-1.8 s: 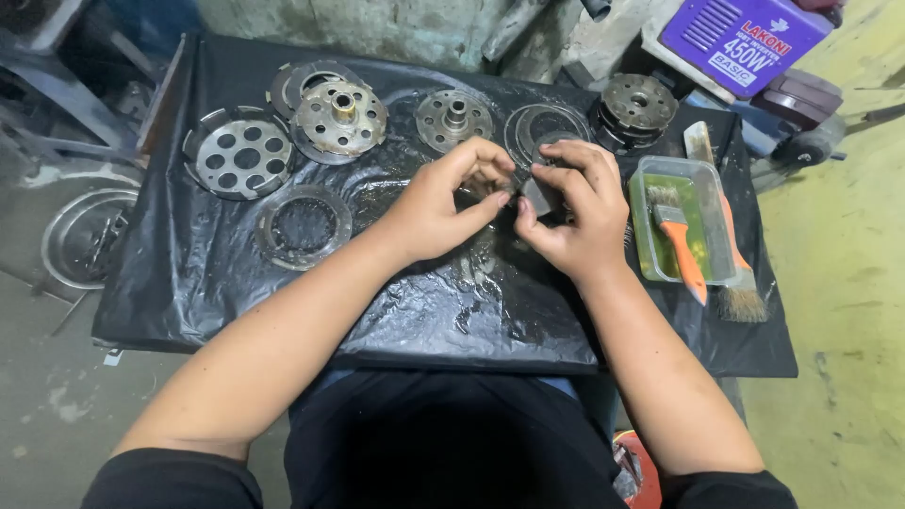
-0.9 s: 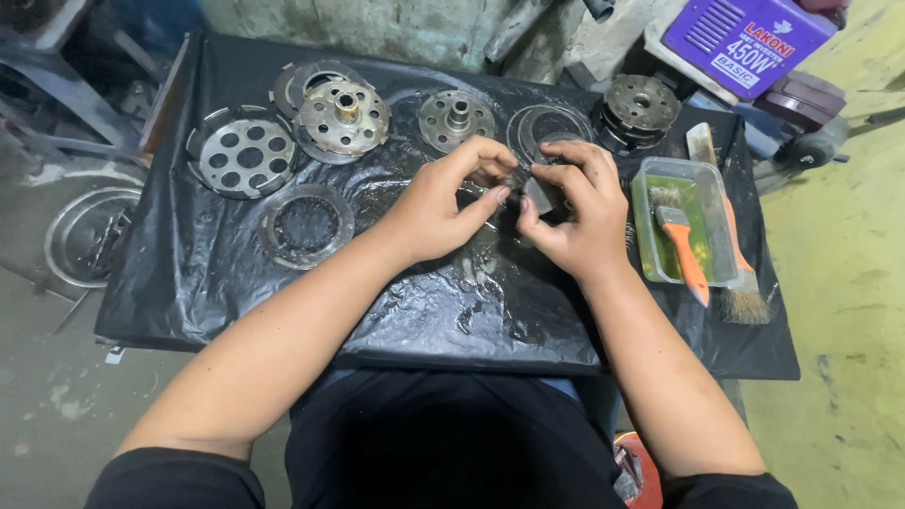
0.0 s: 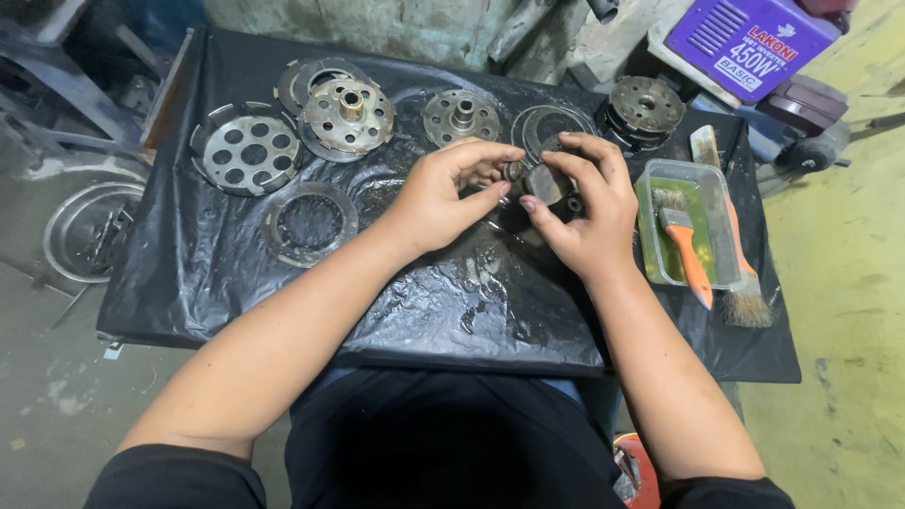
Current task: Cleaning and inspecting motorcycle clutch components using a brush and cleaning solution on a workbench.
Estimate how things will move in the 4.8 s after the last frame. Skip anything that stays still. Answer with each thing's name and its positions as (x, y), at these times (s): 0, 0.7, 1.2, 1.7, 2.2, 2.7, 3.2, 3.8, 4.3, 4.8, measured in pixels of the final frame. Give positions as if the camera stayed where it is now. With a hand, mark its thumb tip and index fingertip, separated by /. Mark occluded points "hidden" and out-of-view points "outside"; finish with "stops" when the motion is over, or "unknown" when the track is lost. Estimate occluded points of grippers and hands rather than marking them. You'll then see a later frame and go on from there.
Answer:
small round metal clutch part: (515, 171) (513, 174) (510, 176) (514, 178) (517, 176) (516, 177) (519, 189) (523, 190) (525, 179) (510, 164)
left hand: (506, 185)/(518, 151) (508, 176)/(514, 160) (505, 175)/(514, 164) (503, 185)/(518, 168) (509, 190)/(519, 164) (511, 191)/(518, 165) (518, 198)/(531, 174) (517, 197)/(530, 176) (514, 187)/(525, 162) (503, 164)/(514, 145)
right hand: (524, 194)/(547, 157) (523, 196)/(546, 159) (526, 198)/(550, 159) (522, 194)/(546, 159) (518, 193)/(547, 157) (519, 199)/(533, 171) (556, 182)/(533, 176) (567, 181)/(530, 181) (604, 163)/(546, 162) (536, 193)/(531, 158)

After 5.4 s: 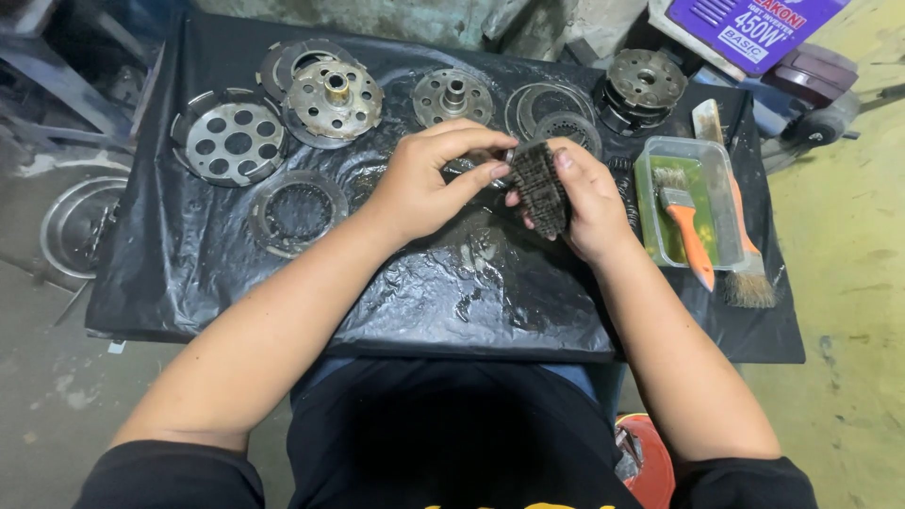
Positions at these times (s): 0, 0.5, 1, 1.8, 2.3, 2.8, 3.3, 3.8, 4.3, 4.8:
dark rectangular scrub brush: (540, 188) (531, 161) (533, 164) (557, 169) (524, 162) (529, 180) (528, 153) (515, 159) (534, 187) (562, 170)
small round metal clutch part: (508, 157) (507, 149) (503, 148) (498, 139) (495, 142) (504, 151) (491, 135) (494, 141) (507, 155) (496, 144)
left hand: (504, 166)/(512, 139) (502, 159)/(509, 132) (500, 159)/(508, 131) (493, 149)/(499, 122) (489, 141)/(497, 122) (495, 156)/(508, 136) (483, 133)/(495, 118) (492, 142)/(499, 121) (500, 158)/(514, 139) (488, 144)/(500, 124)
right hand: (560, 152)/(522, 157) (552, 155)/(534, 133) (530, 170)/(531, 137) (594, 142)/(568, 123) (515, 177)/(519, 143) (548, 152)/(517, 152) (537, 162)/(533, 132) (519, 173)/(517, 146) (555, 152)/(525, 157) (587, 137)/(563, 135)

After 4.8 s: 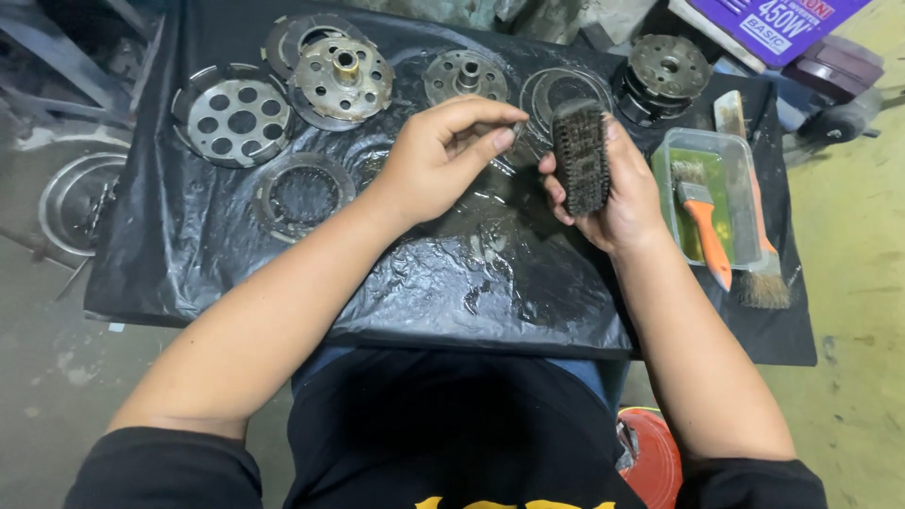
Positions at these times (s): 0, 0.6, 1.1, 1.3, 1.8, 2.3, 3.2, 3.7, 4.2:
dark rectangular scrub brush: (581, 160) (550, 148) (540, 152) (543, 168) (581, 157) (560, 164) (539, 169) (545, 174) (561, 144)
left hand: (507, 131)/(521, 110) (503, 128)/(520, 123) (511, 142)/(520, 116) (516, 148)/(526, 123) (512, 139)/(526, 117) (509, 138)/(527, 122) (509, 144)/(521, 119) (512, 140)/(525, 117) (512, 132)/(527, 111)
right hand: (609, 126)/(584, 123) (572, 157)/(557, 131) (553, 155)/(541, 135) (566, 149)/(547, 146) (608, 123)/(572, 123) (591, 134)/(558, 131) (569, 147)/(542, 134) (573, 145)/(540, 139) (574, 146)/(567, 113)

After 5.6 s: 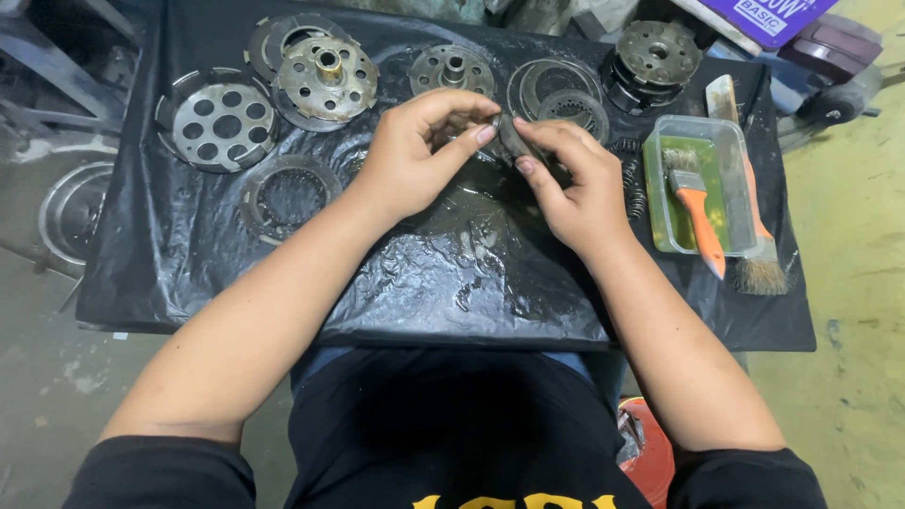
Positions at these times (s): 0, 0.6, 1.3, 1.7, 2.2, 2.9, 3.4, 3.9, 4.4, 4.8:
dark rectangular scrub brush: (520, 144) (544, 172) (552, 156) (539, 163) (526, 143) (535, 165) (545, 170) (538, 163) (538, 165) (544, 157)
small round metal clutch part: (493, 123) (499, 136) (496, 119) (495, 123) (497, 124) (506, 131) (506, 136) (502, 125) (503, 134) (503, 135)
left hand: (488, 133)/(496, 108) (498, 144)/(510, 122) (485, 125)/(501, 101) (487, 123)/(501, 109) (492, 134)/(504, 112) (501, 142)/(508, 116) (502, 141)/(514, 120) (497, 130)/(511, 108) (496, 142)/(506, 116) (496, 146)/(497, 124)
right hand: (523, 158)/(521, 130) (558, 134)/(522, 140) (576, 124)/(543, 124) (564, 137)/(532, 124) (541, 151)/(528, 123) (554, 137)/(519, 132) (557, 132)/(530, 127) (562, 134)/(534, 119) (562, 132)/(533, 119) (580, 126)/(555, 113)

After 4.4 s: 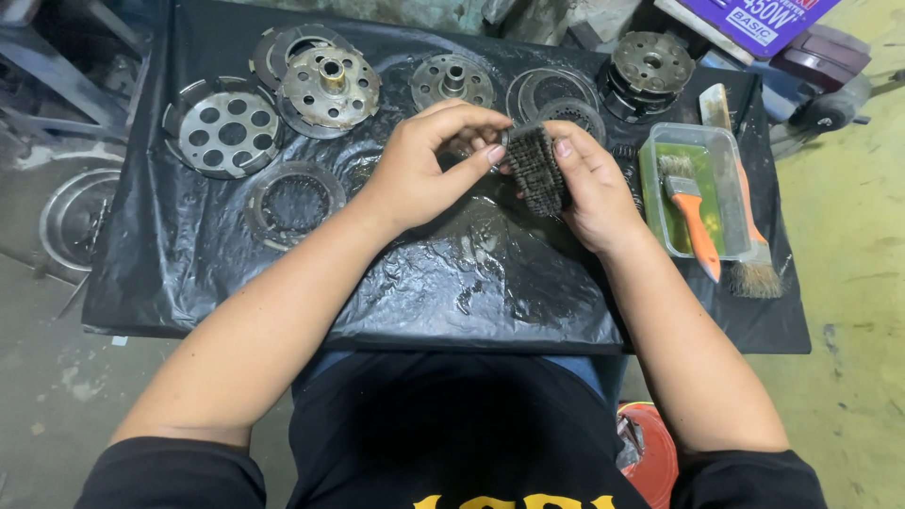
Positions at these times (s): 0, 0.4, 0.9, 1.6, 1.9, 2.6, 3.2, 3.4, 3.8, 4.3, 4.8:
dark rectangular scrub brush: (536, 171) (542, 163) (529, 143) (522, 143) (526, 142) (531, 136) (530, 134) (525, 140) (524, 141) (542, 140) (535, 142)
small round metal clutch part: (502, 141) (502, 142) (494, 132) (488, 125) (489, 125) (492, 126) (490, 123) (490, 124) (489, 124) (496, 126) (496, 127)
left hand: (496, 149)/(505, 124) (496, 153)/(497, 132) (492, 144)/(497, 125) (489, 137)/(490, 118) (490, 137)/(490, 116) (490, 133)/(496, 105) (485, 129)/(494, 100) (482, 135)/(496, 111) (480, 134)/(491, 106) (486, 134)/(496, 105) (489, 134)/(498, 105)
right hand: (560, 139)/(532, 127) (577, 134)/(552, 121) (553, 146)/(532, 124) (546, 146)/(528, 126) (546, 145)/(527, 124) (550, 143)/(533, 118) (555, 140)/(532, 116) (548, 147)/(527, 125) (545, 145)/(523, 124) (566, 137)/(540, 115) (553, 139)/(529, 120)

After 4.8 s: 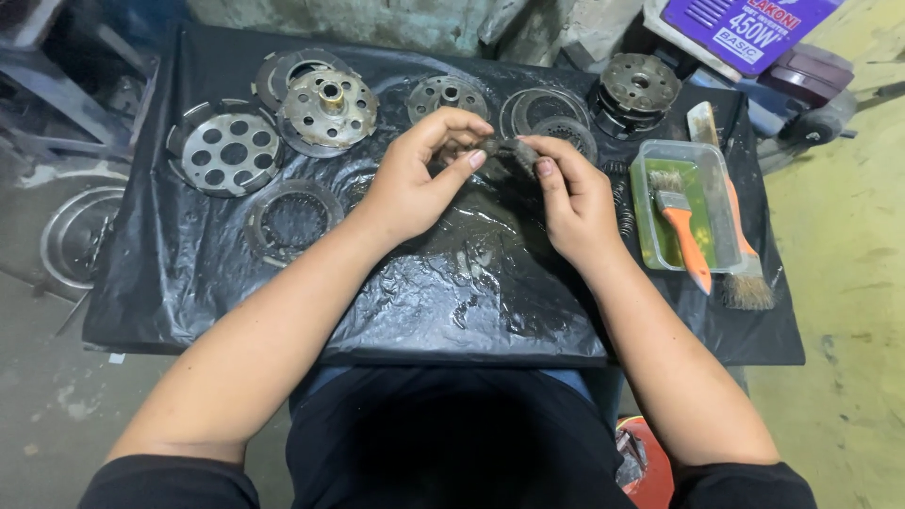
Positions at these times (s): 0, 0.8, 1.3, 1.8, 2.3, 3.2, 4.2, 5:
left hand: (482, 153)/(491, 126) (484, 155)/(492, 129) (484, 160)/(498, 139) (484, 161)/(502, 145) (482, 158)/(499, 144) (485, 161)/(500, 146) (475, 149)/(483, 117) (477, 152)/(485, 123)

